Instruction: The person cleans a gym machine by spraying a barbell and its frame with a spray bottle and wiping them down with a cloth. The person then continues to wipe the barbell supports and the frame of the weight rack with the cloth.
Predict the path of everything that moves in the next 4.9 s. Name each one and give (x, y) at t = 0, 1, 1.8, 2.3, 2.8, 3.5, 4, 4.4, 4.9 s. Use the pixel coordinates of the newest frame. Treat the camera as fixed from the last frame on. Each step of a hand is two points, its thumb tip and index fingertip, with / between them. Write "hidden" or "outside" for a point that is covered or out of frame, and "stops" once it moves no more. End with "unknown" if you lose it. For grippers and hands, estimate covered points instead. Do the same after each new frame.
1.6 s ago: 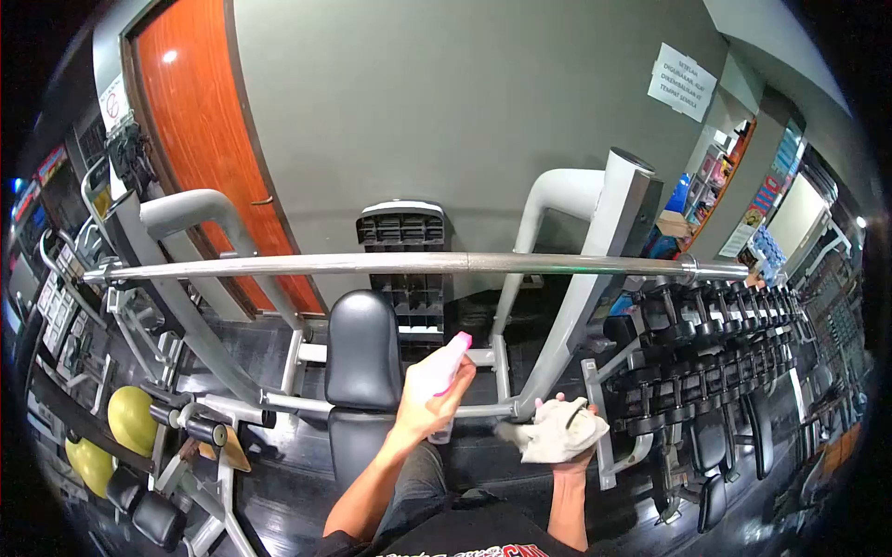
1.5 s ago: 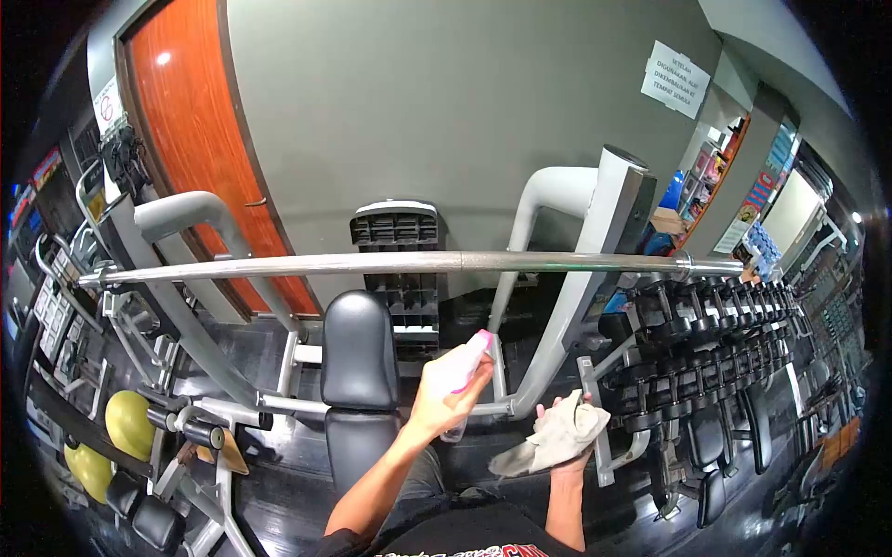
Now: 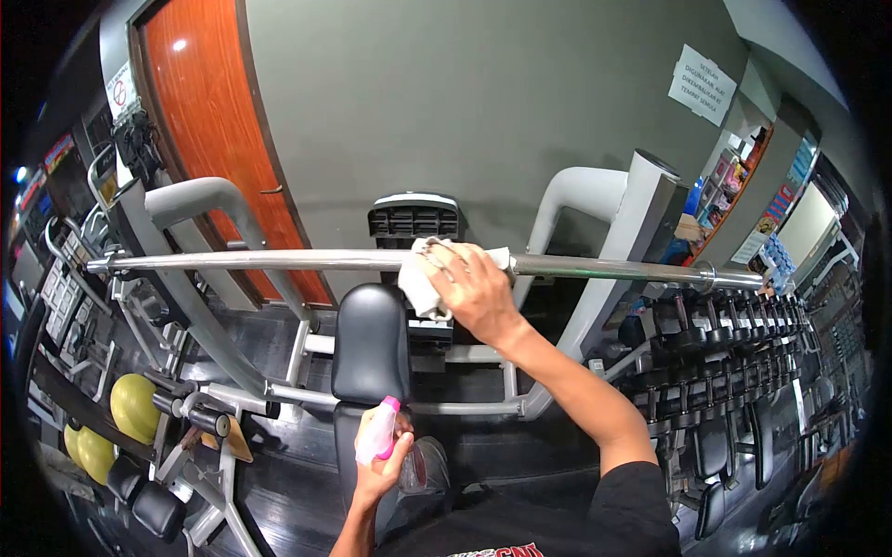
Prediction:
pink and white spray bottle: (379, 430) (397, 435) (394, 429) (411, 430) (397, 437) (413, 434) (395, 438) (386, 429) (402, 436)
white cleaning cloth: (429, 277) (477, 193) (519, 243) (592, 255) (368, 264) (601, 296) (596, 296) (402, 306) (437, 261)
left hand: (411, 436)/(398, 418) (423, 444)/(411, 425) (416, 437)/(406, 415) (435, 439)/(425, 419) (423, 443)/(412, 425) (440, 441)/(429, 423) (422, 443)/(411, 427) (412, 437)/(403, 416) (429, 444)/(420, 427)
right hand: (442, 283)/(428, 259) (489, 233)/(492, 184) (517, 252)/(512, 246) (611, 266)/(594, 241) (378, 263)/(363, 245) (603, 309)/(602, 288) (582, 294)/(599, 285) (410, 331)/(412, 291) (459, 277)/(458, 235)

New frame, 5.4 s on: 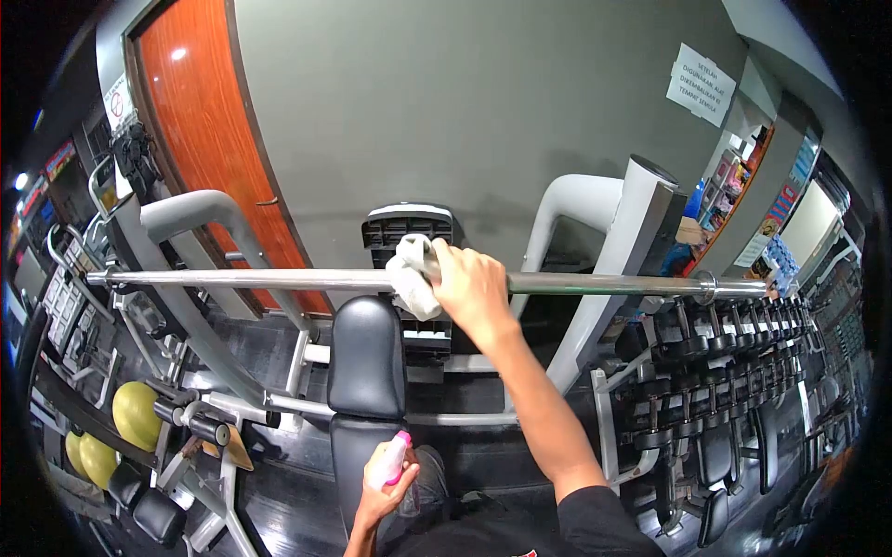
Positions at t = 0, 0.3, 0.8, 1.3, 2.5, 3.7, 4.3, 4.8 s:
pink and white spray bottle: (393, 460) (393, 458) (404, 464) (405, 476) (402, 482) (382, 470) (392, 462) (397, 466)
white cleaning cloth: (415, 276) (441, 292) (483, 276) (495, 283) (473, 297) (435, 287) (525, 295) (513, 288)
left hand: (420, 466)/(409, 449) (420, 465)/(409, 448) (430, 473)/(416, 458) (431, 485)/(419, 468) (430, 490)/(418, 474) (409, 475)/(398, 458) (418, 468)/(409, 451) (423, 474)/(413, 455)
right hand: (436, 275)/(439, 256) (466, 301)/(457, 277) (480, 291)/(488, 251) (478, 254)/(493, 253) (463, 256)/(485, 260) (455, 291)/(445, 268) (525, 279)/(537, 253) (519, 279)/(527, 260)

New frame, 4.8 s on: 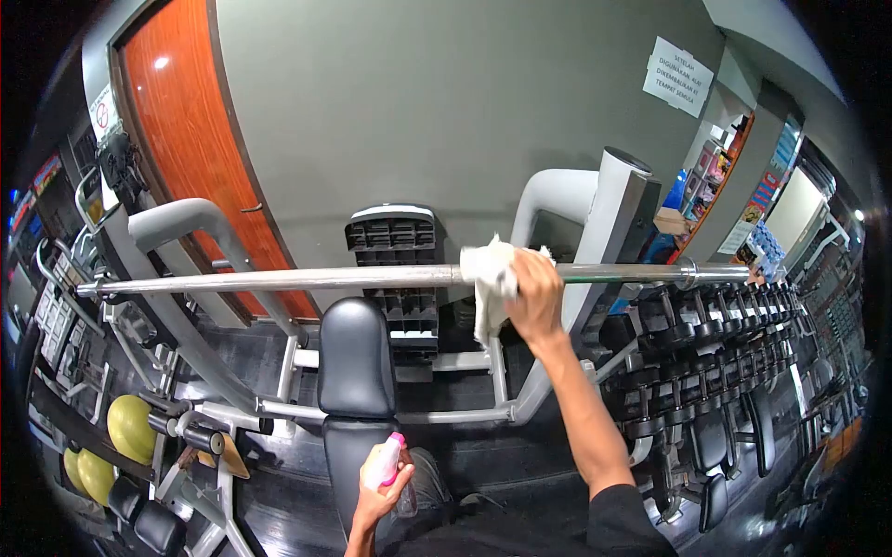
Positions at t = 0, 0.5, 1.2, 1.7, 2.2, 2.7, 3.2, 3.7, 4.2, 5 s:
pink and white spray bottle: (387, 461) (392, 457) (392, 457) (392, 454) (390, 460) (394, 456) (378, 456) (363, 460) stops
white cleaning cloth: (492, 280) (577, 278) (552, 269) (628, 265) (578, 263) (376, 296) (574, 283) (469, 347) (486, 300) (537, 266)
left hand: (414, 467)/(403, 450) (420, 465)/(410, 445) (417, 466)/(408, 448) (418, 461)/(408, 444) (417, 469)/(407, 453) (420, 465)/(410, 447) (405, 462)/(394, 448) (390, 463)/(382, 451) stops
right hand: (497, 271)/(504, 252) (567, 264)/(577, 244) (552, 281)/(554, 260) (617, 257)/(627, 234) (571, 273)/(578, 255) (400, 309)/(395, 280) (571, 300)/(581, 268) (503, 329)/(493, 319) (479, 308)/(499, 290) (545, 276)/(552, 246)

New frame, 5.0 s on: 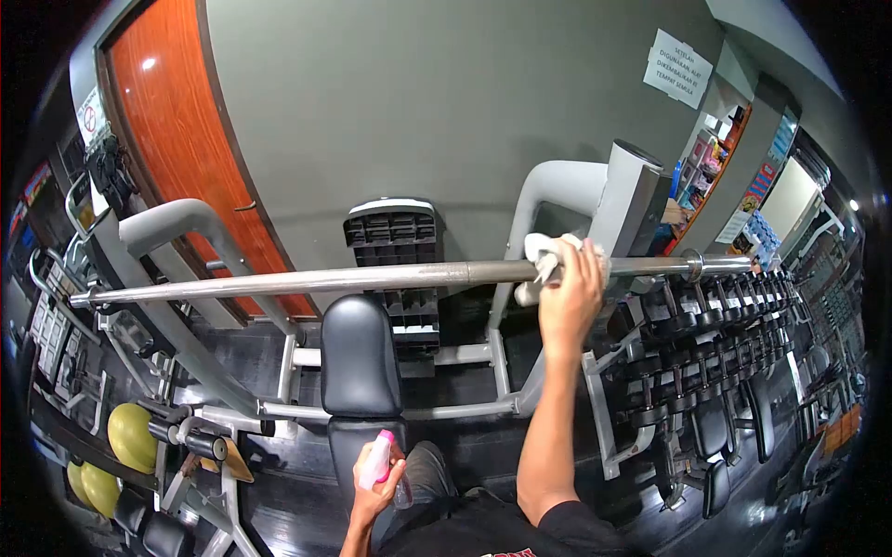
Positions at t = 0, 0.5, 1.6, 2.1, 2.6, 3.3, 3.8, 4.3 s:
pink and white spray bottle: (378, 460) (378, 459) (363, 456) (375, 447) (367, 441) (403, 424) (426, 429) (447, 423)
white cleaning cloth: (552, 262) (339, 273) (346, 333) (433, 317) (326, 283) (573, 267) (558, 273) (594, 279)
left hand: (405, 463)/(395, 451) (403, 461)/(392, 450) (388, 457)/(378, 444) (399, 449)/(390, 435) (395, 441)/(384, 428) (430, 431)/(419, 414) (452, 437)/(445, 424) (474, 431)/(469, 414)
right hand: (559, 272)/(568, 241) (329, 300)/(316, 273) (368, 302)/(343, 302) (452, 314)/(460, 283) (339, 286)/(320, 266) (591, 279)/(577, 257) (579, 290)/(573, 253) (601, 307)/(599, 273)

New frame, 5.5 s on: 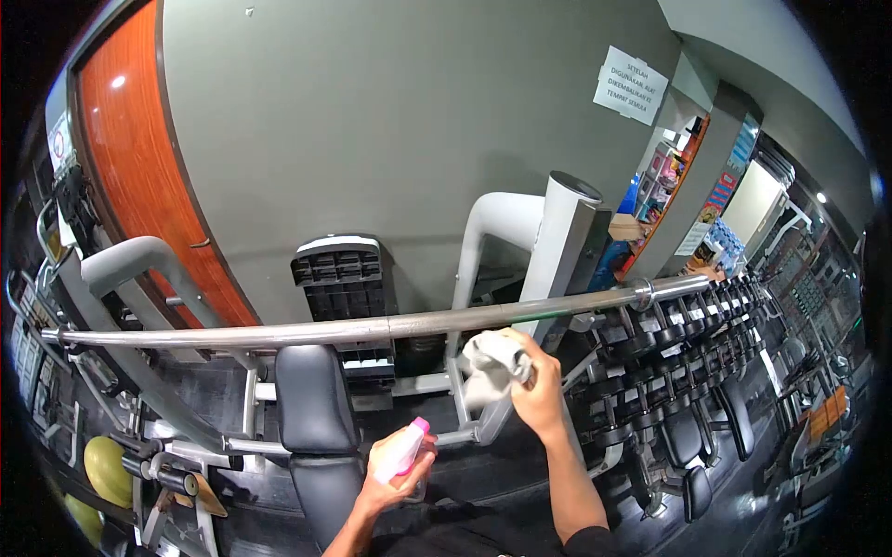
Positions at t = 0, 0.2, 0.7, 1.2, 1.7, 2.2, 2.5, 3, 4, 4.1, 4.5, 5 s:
pink and white spray bottle: (404, 450) (400, 447) (416, 387) (398, 205) (420, 230) (438, 252) (435, 249) (452, 239) (441, 263) (438, 263) (432, 270) (436, 274)
white cleaning cloth: (493, 365) (570, 321) (563, 306) (506, 305) (508, 306) (507, 305) (540, 322) (599, 200) (524, 156) (546, 187) (523, 259) (544, 164)
left hand: (432, 453)/(431, 438) (429, 451)/(428, 436) (439, 411)/(452, 376) (427, 228)/(436, 193) (434, 244)/(436, 242) (452, 268)/(453, 266) (452, 264)/(450, 261) (472, 254)/(473, 250) (457, 274)/(459, 272) (454, 273)/(456, 272) (447, 278)/(450, 276) (450, 286)/(453, 282)
right hand: (510, 367)/(501, 336) (566, 314)/(581, 287) (549, 304)/(560, 272) (504, 316)/(511, 292) (497, 311)/(519, 293) (500, 311)/(516, 290) (559, 322)/(566, 313) (596, 214)/(601, 180) (544, 167)/(529, 143) (537, 211)/(532, 194) (522, 283)/(525, 282) (552, 170)/(550, 161)

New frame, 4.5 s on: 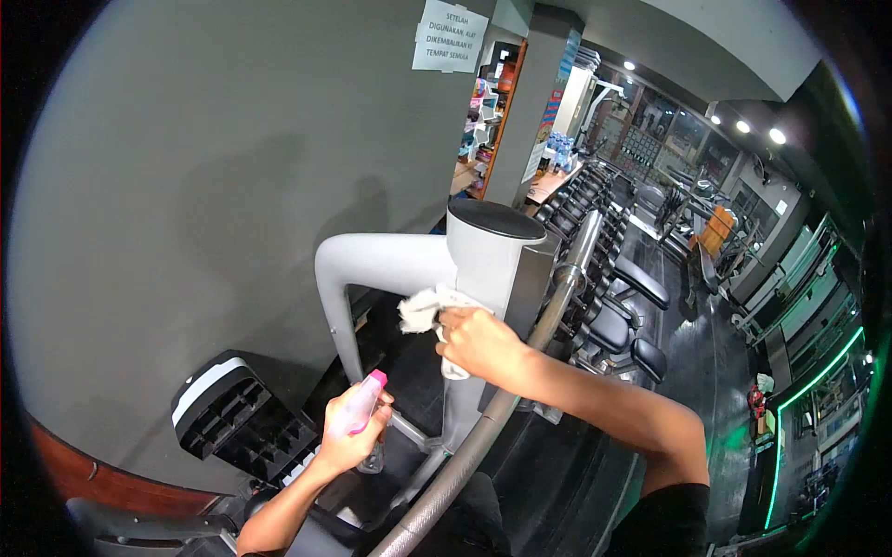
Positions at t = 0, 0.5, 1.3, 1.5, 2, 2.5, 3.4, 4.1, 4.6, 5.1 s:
pink and white spray bottle: (361, 407) (369, 408) (365, 411) (361, 410) (370, 410) (376, 410) (381, 409) (379, 405) (367, 403) (381, 387)
white cleaning cloth: (438, 316) (452, 211) (520, 251) (524, 290) (634, 262) (537, 347) (586, 222) (439, 210) (469, 366) (431, 358)
left hand: (386, 407)/(386, 401) (395, 412)/(394, 405) (392, 412)/(391, 406) (390, 412)/(389, 405) (397, 412)/(395, 403) (404, 413)/(401, 406) (409, 412)/(407, 404) (407, 407)/(406, 397) (399, 407)/(399, 397) (411, 396)/(418, 384)
right hand: (455, 345)/(455, 340) (467, 215)/(461, 202) (560, 261)/(529, 242) (525, 341)/(506, 324) (653, 256)/(647, 240) (578, 358)/(554, 332) (607, 218)/(595, 212) (474, 210)/(450, 194) (505, 350)/(474, 335) (459, 343)/(451, 281)

